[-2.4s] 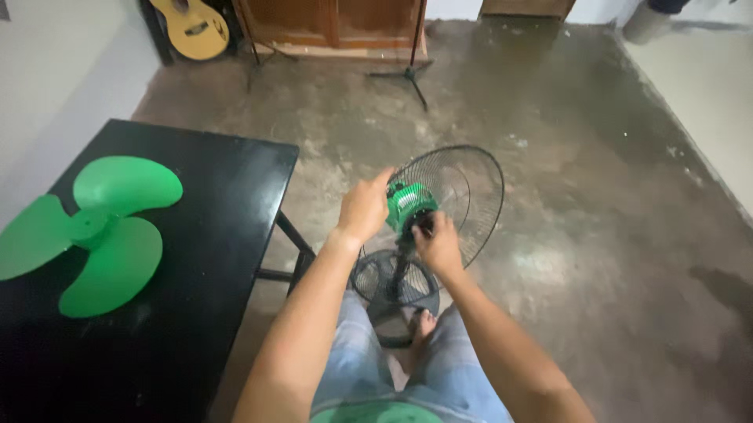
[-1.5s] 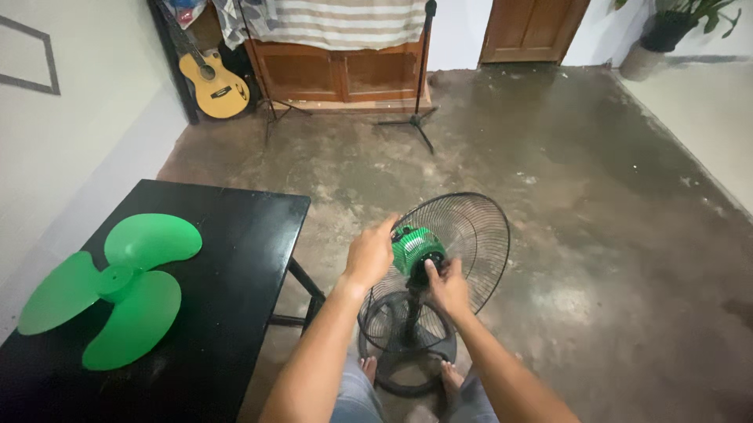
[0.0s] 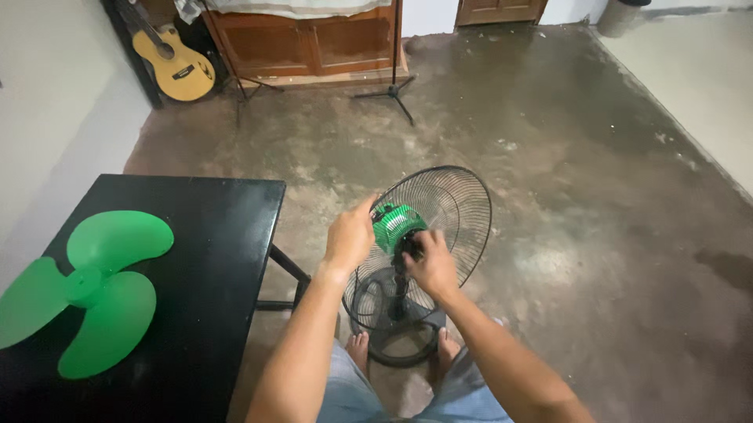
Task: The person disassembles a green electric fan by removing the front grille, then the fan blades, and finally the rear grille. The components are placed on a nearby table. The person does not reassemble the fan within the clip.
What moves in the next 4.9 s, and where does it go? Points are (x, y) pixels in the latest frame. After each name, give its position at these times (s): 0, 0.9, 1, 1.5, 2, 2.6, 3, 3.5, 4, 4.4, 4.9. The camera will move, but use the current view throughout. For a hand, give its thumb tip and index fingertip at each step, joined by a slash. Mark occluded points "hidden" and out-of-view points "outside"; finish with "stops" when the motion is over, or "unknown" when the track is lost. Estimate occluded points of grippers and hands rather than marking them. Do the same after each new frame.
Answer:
black plastic grille lock nut: (413, 243) (418, 242) (416, 243) (419, 240) (417, 243) (419, 248) (429, 253) (429, 257) (379, 274) (186, 343) (103, 398)
left hand: (369, 219)/(376, 195) (371, 219)/(378, 194) (370, 219)/(378, 193) (370, 218)/(377, 193) (371, 218)/(377, 194) (370, 217)/(376, 193) (376, 218)/(375, 187) (403, 263)/(419, 235) (373, 293)/(375, 274) (201, 357)/(190, 343) (48, 411)/(53, 406)
right hand: (407, 258)/(418, 240) (406, 249)/(427, 244) (405, 248)/(425, 245) (409, 242)/(426, 245) (406, 249)/(430, 238) (409, 258)/(426, 238) (416, 264)/(434, 243) (416, 273)/(438, 240) (382, 294)/(385, 249) (253, 368)/(239, 333) outside/(184, 408)

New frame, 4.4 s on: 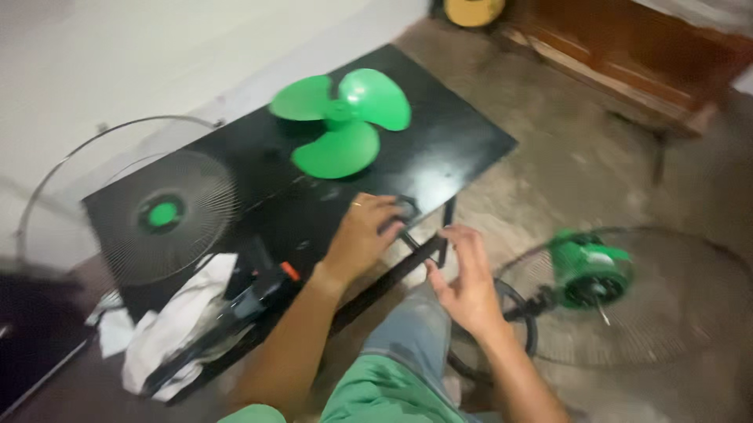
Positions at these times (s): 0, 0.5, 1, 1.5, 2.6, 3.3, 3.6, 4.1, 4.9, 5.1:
black plastic grille lock nut: (402, 210) (326, 198) (272, 189) stops
green three-blade fan propeller: (338, 114) (338, 114) (338, 114) (338, 118) (297, 119) (301, 108) stops
black rear wire grille with open hub: (606, 294) (606, 294) (606, 294) (606, 294) (606, 294) (606, 294) (606, 294) (588, 282) (595, 300) (585, 285)
left hand: (398, 228)/(399, 212) (281, 185)/(283, 185) (314, 178)/(310, 171) (351, 181)/(329, 132) (340, 172)/(299, 127) (456, 191)/(452, 143) (523, 273)/(534, 222) (511, 268)/(541, 233) (500, 267)/(521, 229) (479, 249)/(494, 212)
right hand: (430, 266)/(443, 233) (370, 276)/(366, 251) (378, 278)/(378, 257) (410, 283)/(412, 263) (408, 291)/(410, 270) (495, 290)/(504, 279) (651, 332)/(679, 337) (671, 329)/(707, 324) (746, 392)/outside outside

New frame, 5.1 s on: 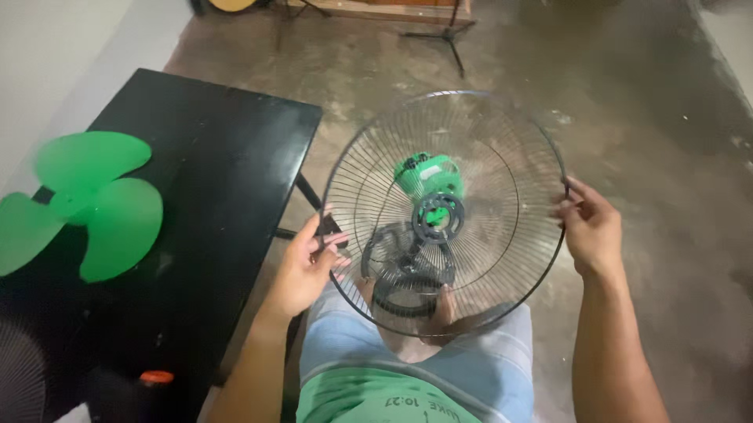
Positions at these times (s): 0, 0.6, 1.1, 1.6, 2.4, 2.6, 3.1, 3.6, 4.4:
black rear wire grille with open hub: (439, 216) (307, 147) (243, 148) (239, 153) (250, 139) stops
fan stand with green motor: (427, 209) (427, 209) (427, 209) (427, 209) (427, 209) (427, 209) (435, 224) (436, 229) (510, 150)
left hand: (334, 247)/(328, 206) (239, 232)/(218, 210) (214, 218)/(186, 211) (214, 215)/(187, 211) (273, 255)/(247, 241) (316, 264)/(315, 259) (373, 271)/(378, 267) (382, 287)/(386, 282) (455, 243)/(445, 224)
right hand: (563, 204)/(562, 180) (425, 208)/(423, 188) (384, 258)/(378, 245) (388, 271)/(383, 264) (417, 272)/(415, 265) (429, 268)/(427, 263) (426, 243)/(435, 233) (422, 249)/(427, 240) (473, 170)/(484, 165)

